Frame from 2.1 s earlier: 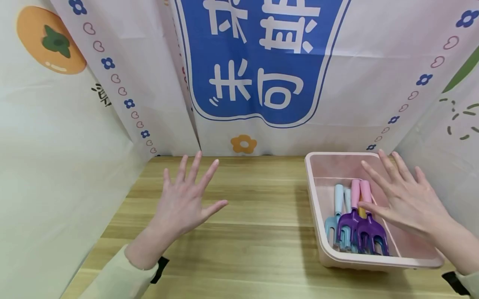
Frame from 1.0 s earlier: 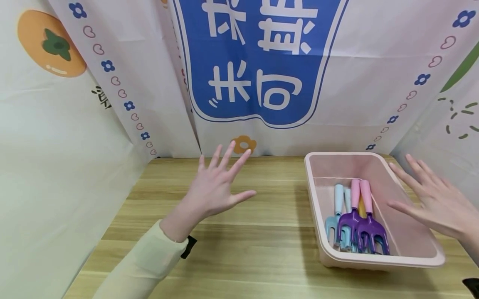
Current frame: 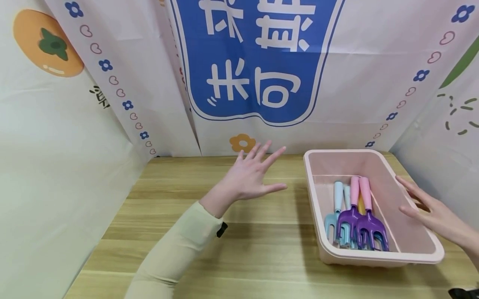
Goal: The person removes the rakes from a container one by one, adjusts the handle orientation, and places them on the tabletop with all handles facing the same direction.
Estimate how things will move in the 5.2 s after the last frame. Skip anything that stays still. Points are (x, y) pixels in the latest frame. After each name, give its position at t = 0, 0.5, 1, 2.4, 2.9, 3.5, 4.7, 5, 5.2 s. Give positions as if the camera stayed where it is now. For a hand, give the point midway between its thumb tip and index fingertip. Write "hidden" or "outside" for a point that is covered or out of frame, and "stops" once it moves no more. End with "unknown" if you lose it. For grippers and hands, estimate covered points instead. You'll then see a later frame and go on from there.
purple rake with pink handle: (368, 213) (368, 213) (368, 213) (368, 213) (368, 213) (369, 212) (356, 217) (349, 215) (346, 215)
left hand: (279, 166) (296, 161) (312, 156) (359, 185) (364, 205) (365, 214) (353, 214) (343, 213) (337, 211)

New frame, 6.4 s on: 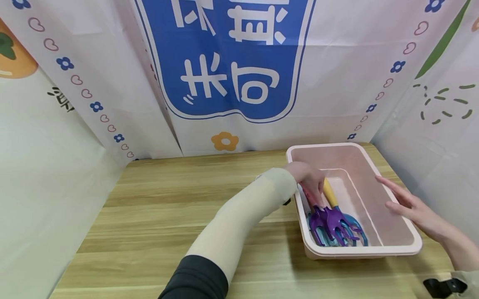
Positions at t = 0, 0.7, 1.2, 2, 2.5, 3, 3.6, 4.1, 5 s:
purple rake with pink handle: (326, 208) (328, 200) (322, 188) (254, 173) (220, 190) (188, 194) (161, 198) (157, 202) (155, 205)
left hand: (309, 202) (313, 196) (302, 184) (241, 179) (212, 196) (182, 200) (157, 202) (153, 205) (150, 207)

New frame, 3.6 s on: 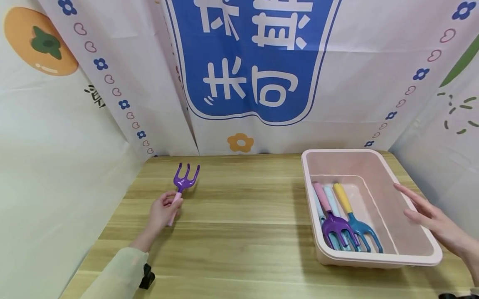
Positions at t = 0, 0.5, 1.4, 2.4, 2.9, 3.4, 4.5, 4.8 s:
purple rake with pink handle: (180, 193) (175, 196) stops
left hand: (174, 196) (170, 200) (168, 201) (168, 202) (167, 196) (188, 182) (284, 172) (301, 164)

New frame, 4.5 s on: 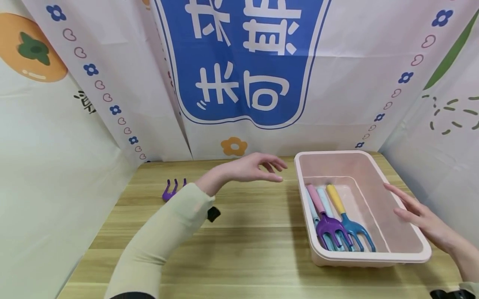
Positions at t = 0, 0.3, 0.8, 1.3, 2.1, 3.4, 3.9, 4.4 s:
left hand: (277, 174) (293, 166) (321, 174) (333, 198) (325, 215) (318, 209) (314, 206) (310, 202)

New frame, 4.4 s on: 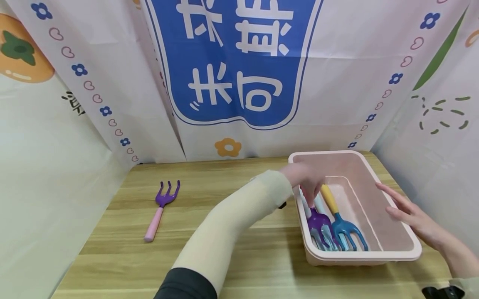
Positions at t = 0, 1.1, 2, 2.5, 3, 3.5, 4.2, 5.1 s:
purple rake with pink handle: (313, 209) (286, 174) (228, 206) (201, 203) (189, 201) (189, 203) stops
left hand: (304, 203) (275, 180) (220, 209) (195, 205) (183, 203) (182, 205) (184, 206) (250, 198)

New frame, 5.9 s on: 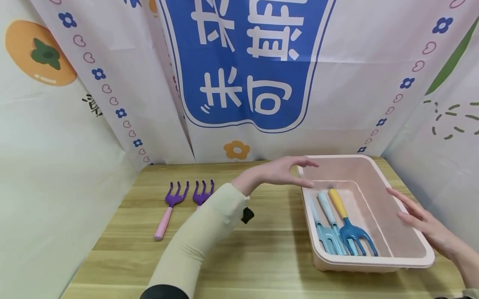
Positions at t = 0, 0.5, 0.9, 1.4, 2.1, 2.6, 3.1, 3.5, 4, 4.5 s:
light blue rake: (318, 224) (318, 224) (318, 224) (318, 224) (318, 224) (320, 224) (320, 224) (322, 224) (327, 206) (322, 183)
left hand: (309, 176) (332, 184) (341, 194) (331, 212) (324, 218) (323, 215) (318, 216) (313, 213) (314, 197) (304, 182)

